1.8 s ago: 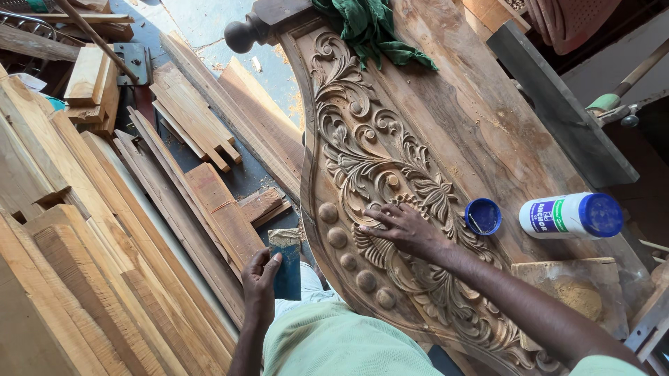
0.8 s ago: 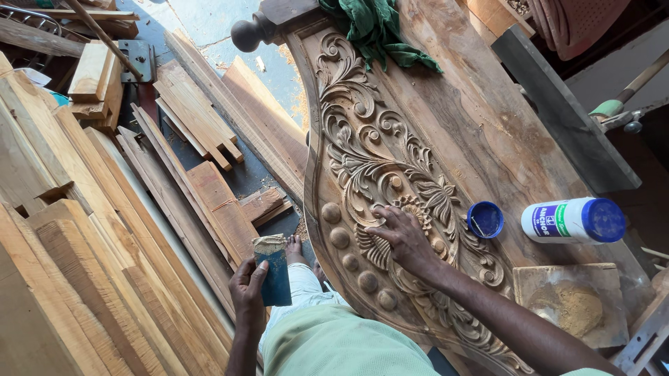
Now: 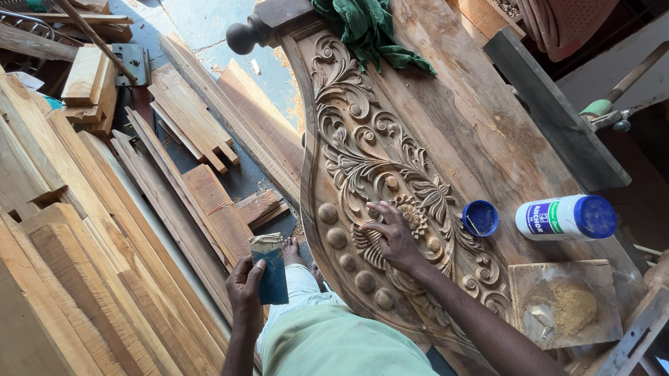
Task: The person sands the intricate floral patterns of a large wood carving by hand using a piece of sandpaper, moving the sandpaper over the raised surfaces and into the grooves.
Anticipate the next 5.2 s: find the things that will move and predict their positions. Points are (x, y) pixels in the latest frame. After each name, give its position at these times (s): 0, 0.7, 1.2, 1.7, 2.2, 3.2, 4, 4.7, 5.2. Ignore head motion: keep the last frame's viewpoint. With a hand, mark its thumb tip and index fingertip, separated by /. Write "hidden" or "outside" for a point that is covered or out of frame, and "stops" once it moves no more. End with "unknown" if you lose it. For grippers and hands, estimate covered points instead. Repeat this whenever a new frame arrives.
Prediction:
right hand: (384, 236)/(365, 229) (388, 236)/(364, 235) (390, 232)/(373, 236) (378, 260)/(365, 230) (391, 240)/(379, 216) (389, 253)/(368, 237) (378, 257)/(372, 230) (368, 271)/(371, 242) (376, 264)/(375, 239)

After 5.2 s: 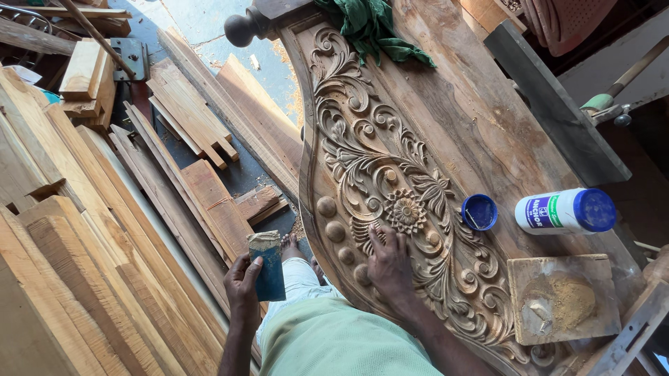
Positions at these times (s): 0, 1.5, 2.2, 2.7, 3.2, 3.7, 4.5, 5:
blue metal scraper blade with wood putty on its tip: (268, 266) (279, 262) (279, 261) (285, 257) (294, 249) (290, 247) (305, 242) (319, 244)
left hand: (258, 259)/(263, 254) (272, 255)/(276, 250) (272, 253)/(276, 248) (278, 249)/(279, 243) (288, 241)/(291, 236) (283, 239)/(287, 235) (301, 234)/(304, 231) (316, 234)/(320, 231)
right hand: (374, 256)/(374, 231) (392, 244)/(377, 231) (390, 240)/(380, 233) (384, 241)/(369, 230) (380, 242)/(372, 231) (387, 251)/(378, 230) (388, 250)/(377, 241) (369, 249)/(363, 236)

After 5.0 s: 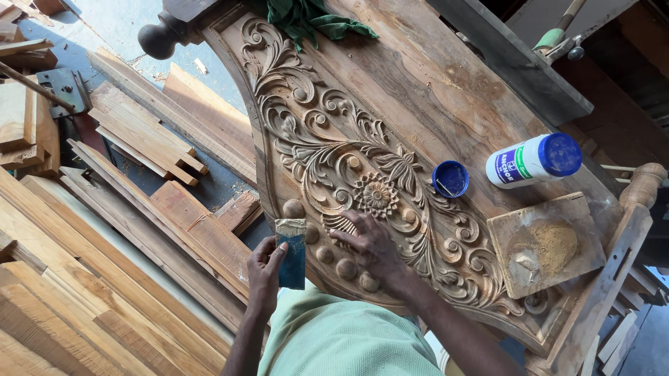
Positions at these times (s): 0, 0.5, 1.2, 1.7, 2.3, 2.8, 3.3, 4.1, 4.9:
blue metal scraper blade with wood putty on its tip: (291, 254) (277, 258) (277, 255) (271, 255) (272, 256) (292, 249) (305, 255) (319, 267) (309, 230)
left hand: (285, 246)/(290, 240) (270, 249)/(275, 245) (270, 247)/(275, 242) (264, 248)/(270, 243) (264, 249)/(268, 244) (286, 243)/(290, 237) (300, 247)/(304, 241) (314, 257)/(317, 255) (305, 230)/(301, 227)
right hand: (344, 246)/(335, 235) (362, 234)/(356, 232) (340, 232)/(349, 216) (340, 233)/(351, 215) (363, 211)/(371, 198) (357, 274)/(361, 241) (353, 277)/(358, 247) (350, 269)/(340, 240) (360, 245)/(345, 230)

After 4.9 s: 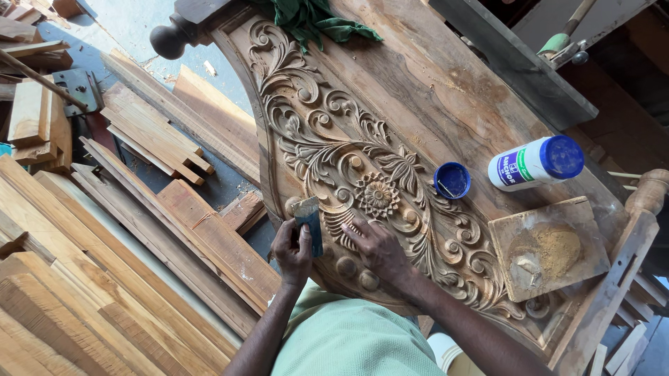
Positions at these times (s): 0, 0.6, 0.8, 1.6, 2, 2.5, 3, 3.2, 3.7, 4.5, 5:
right hand: (361, 243)/(346, 227) (368, 247)/(351, 226) (368, 244)/(347, 227) (369, 234)/(346, 229) (368, 243)/(348, 227) (364, 250)/(344, 232) (363, 245)/(348, 233) (365, 239)/(353, 229) (359, 249)/(347, 231) (357, 252)/(339, 233) (369, 229)/(348, 223)

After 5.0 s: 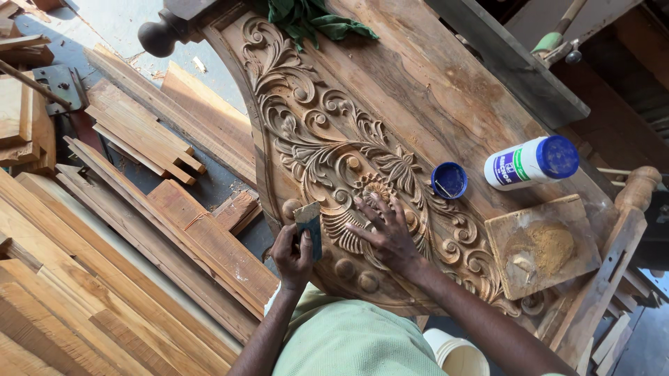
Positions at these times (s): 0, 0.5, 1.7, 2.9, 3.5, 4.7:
blue metal scraper blade with wood putty on its tip: (310, 230) (308, 229) (307, 230) (336, 270) (297, 229) (295, 230)
left hand: (305, 231)/(303, 228) (303, 231)/(301, 228) (303, 231)/(301, 228) (336, 256)/(338, 255) (291, 222)/(291, 218) (289, 224)/(291, 221)
right hand: (369, 231)/(348, 225) (357, 245)/(346, 225) (350, 249)/(343, 234) (374, 254)/(347, 233) (371, 246)/(354, 234) (382, 251)/(362, 233)

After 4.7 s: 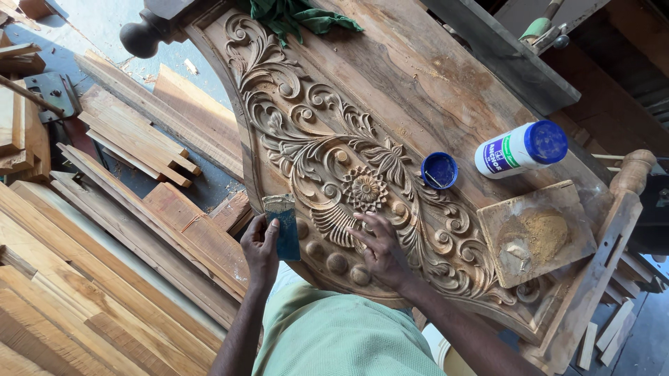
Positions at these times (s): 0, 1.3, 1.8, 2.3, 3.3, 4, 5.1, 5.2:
right hand: (370, 246)/(349, 229) (365, 255)/(349, 237) (359, 256)/(346, 245) (353, 243)/(343, 233) (356, 247)/(341, 226) (352, 245)/(337, 227) (373, 233)/(355, 212) (372, 239)/(355, 217)

